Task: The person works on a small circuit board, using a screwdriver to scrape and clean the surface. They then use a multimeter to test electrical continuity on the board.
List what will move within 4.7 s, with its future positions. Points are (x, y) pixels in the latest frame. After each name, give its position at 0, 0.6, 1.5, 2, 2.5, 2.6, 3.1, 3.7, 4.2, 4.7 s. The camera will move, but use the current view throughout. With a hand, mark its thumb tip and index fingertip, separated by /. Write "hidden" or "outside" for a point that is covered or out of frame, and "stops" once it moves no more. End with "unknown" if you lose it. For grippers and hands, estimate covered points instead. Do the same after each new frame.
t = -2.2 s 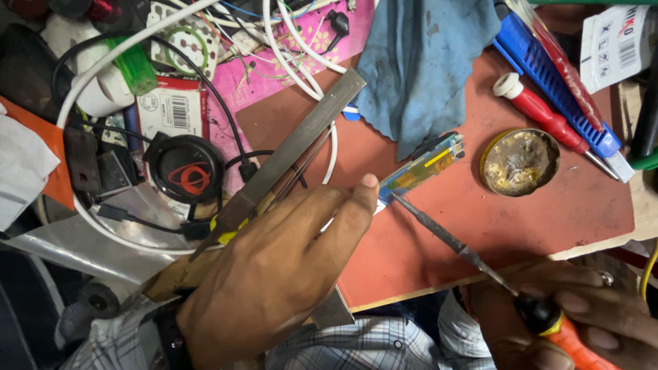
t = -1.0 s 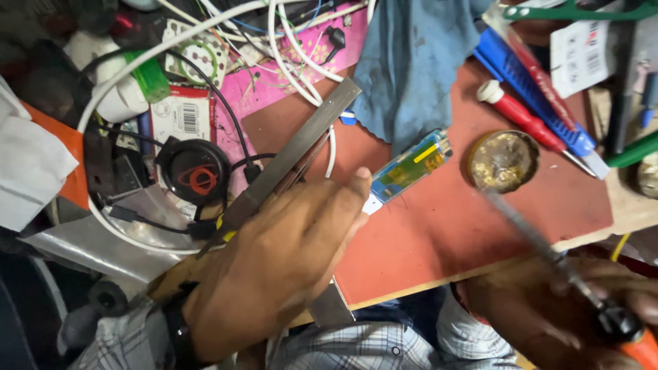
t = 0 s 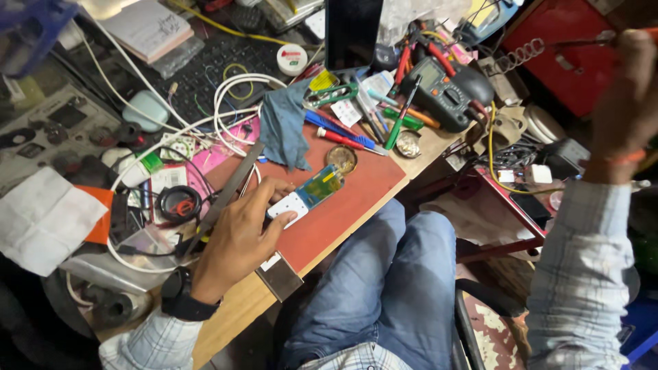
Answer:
blue circuit board with white keypad: (306, 195) (303, 201) (310, 200) (316, 205) stops
left hand: (292, 211)/(287, 189) (290, 226)/(279, 194) (293, 217)/(284, 187) (288, 220)/(284, 185) (290, 218)/(284, 186) (290, 221)/(285, 187) (292, 222)/(286, 188) (289, 218)/(286, 184) stops
right hand: (628, 21)/(635, 1) (524, 104)/(528, 98) (335, 211)/(349, 195) stops

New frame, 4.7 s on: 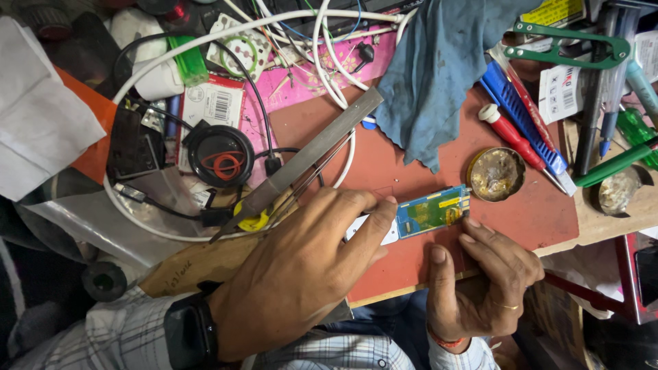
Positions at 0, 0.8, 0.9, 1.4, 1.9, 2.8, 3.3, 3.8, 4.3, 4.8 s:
blue circuit board with white keypad: (411, 217) (409, 215) (408, 215) (403, 214) (401, 209) (371, 191) (359, 156) (359, 156) (400, 197) (401, 203)
left hand: (368, 254)/(389, 201) (373, 250)/(373, 214) (369, 249)/(375, 210) (374, 253)/(380, 199) (377, 255)/(381, 189) (353, 236)/(363, 183) unknown
right hand: (437, 237)/(468, 239) (437, 235)/(465, 234) (436, 234)/(464, 234) (435, 236)/(462, 234) (437, 239)/(459, 238) outside outside outside outside outside/(436, 320)

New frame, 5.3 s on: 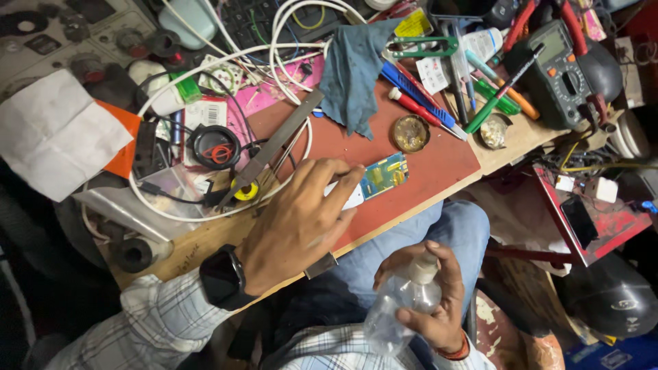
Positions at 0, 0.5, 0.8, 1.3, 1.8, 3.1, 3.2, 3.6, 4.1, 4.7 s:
clear plastic bottle: (403, 303) (398, 270) (404, 268) (407, 265) (411, 261) (610, 224) (626, 221) (626, 221) (626, 221) hidden
red and clear toothbrush: (413, 81) (413, 81) (413, 81) (413, 81) (413, 81) hidden hidden hidden hidden (522, 162)
left hand: (350, 212)/(358, 168) (345, 214)/(355, 168) (343, 214)/(353, 168) (346, 215)/(352, 156) (346, 215)/(349, 154) (351, 208)/(351, 153) (352, 209)/(352, 154) (352, 210)/(347, 153) (351, 208)/(345, 159) (353, 211)/(348, 145)
right hand: (397, 313)/(427, 240) (374, 267)/(399, 213) (379, 266)/(408, 208) (378, 263)/(399, 203) (383, 267)/(414, 200) unknown

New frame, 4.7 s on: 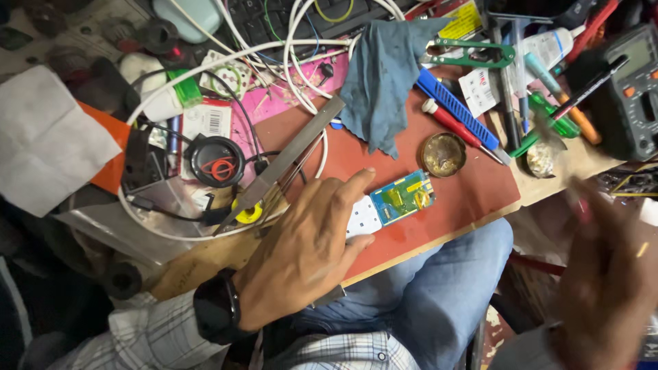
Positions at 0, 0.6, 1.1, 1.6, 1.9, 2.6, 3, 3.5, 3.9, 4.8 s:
red and clear toothbrush: (576, 195) (419, 249) (413, 261) (408, 240) (438, 276) (421, 254) (401, 253) (410, 253) (393, 265) (439, 254)
left hand: (368, 240)/(368, 170) (369, 239)/(368, 173) (368, 240)/(367, 174) (369, 238)/(366, 175) (368, 239)/(365, 177) (371, 236)/(368, 173) (369, 241)/(369, 174) (362, 247)/(368, 177) (355, 248)/(368, 189) (353, 244)/(368, 181)
right hand: (564, 225)/(563, 203) (444, 294)/(423, 257) (437, 296)/(415, 257) (442, 297)/(416, 256) (459, 315)/(442, 275) (442, 294)/(418, 250) (439, 289)/(410, 237) (439, 283)/(414, 244) (435, 296)/(415, 255) (456, 294)/(449, 253)

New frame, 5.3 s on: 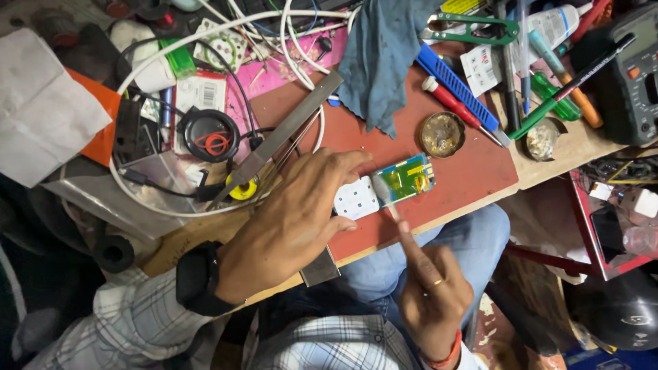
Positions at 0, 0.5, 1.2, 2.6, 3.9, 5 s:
red and clear toothbrush: (401, 224) (437, 232) (387, 237) (384, 227) (378, 239) (390, 247)
left hand: (349, 223)/(362, 157) (352, 226)/(365, 156) (348, 222)/(357, 150) (347, 225)/(352, 139) (348, 226)/(349, 127) (348, 227)/(361, 173)
right hand: (432, 255)/(428, 215) (442, 267)/(439, 232) (421, 276)/(407, 237) (409, 261)/(387, 221) (410, 274)/(399, 237) (426, 288)/(416, 247)

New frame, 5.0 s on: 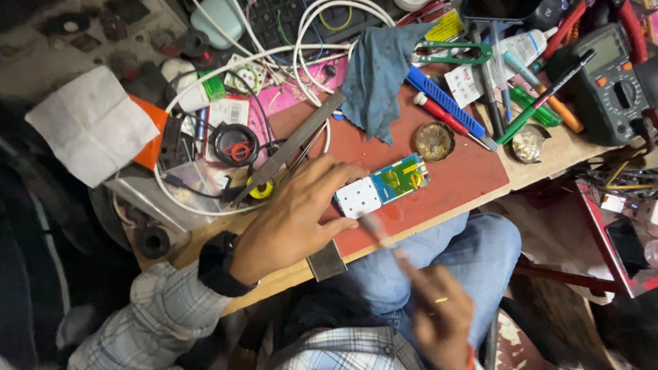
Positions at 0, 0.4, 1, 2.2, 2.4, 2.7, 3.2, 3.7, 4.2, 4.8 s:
blue circuit board with white keypad: (380, 187) (381, 188) (379, 187) (506, 305) (516, 309) (524, 310) (512, 287) (500, 270) (492, 265) (369, 190)
red and clear toothbrush: (397, 253) (427, 214) (462, 202) (431, 94) stops
left hand: (353, 226)/(363, 176) (352, 225)/(362, 174) (352, 225)/(362, 174) outside/(482, 298) outside/(488, 299) outside/(495, 295) (491, 351)/(487, 269) (481, 331)/(474, 249) (478, 333)/(475, 249) (344, 218)/(344, 174)
right hand: (432, 291)/(419, 248) (432, 261)/(422, 224) (460, 230)/(458, 191) (529, 301)/(572, 235) (542, 307)/(593, 242) (554, 313)/(613, 249) (541, 291)/(593, 227) (529, 275)/(585, 211) (516, 266)/(566, 204) (644, 133)/outside

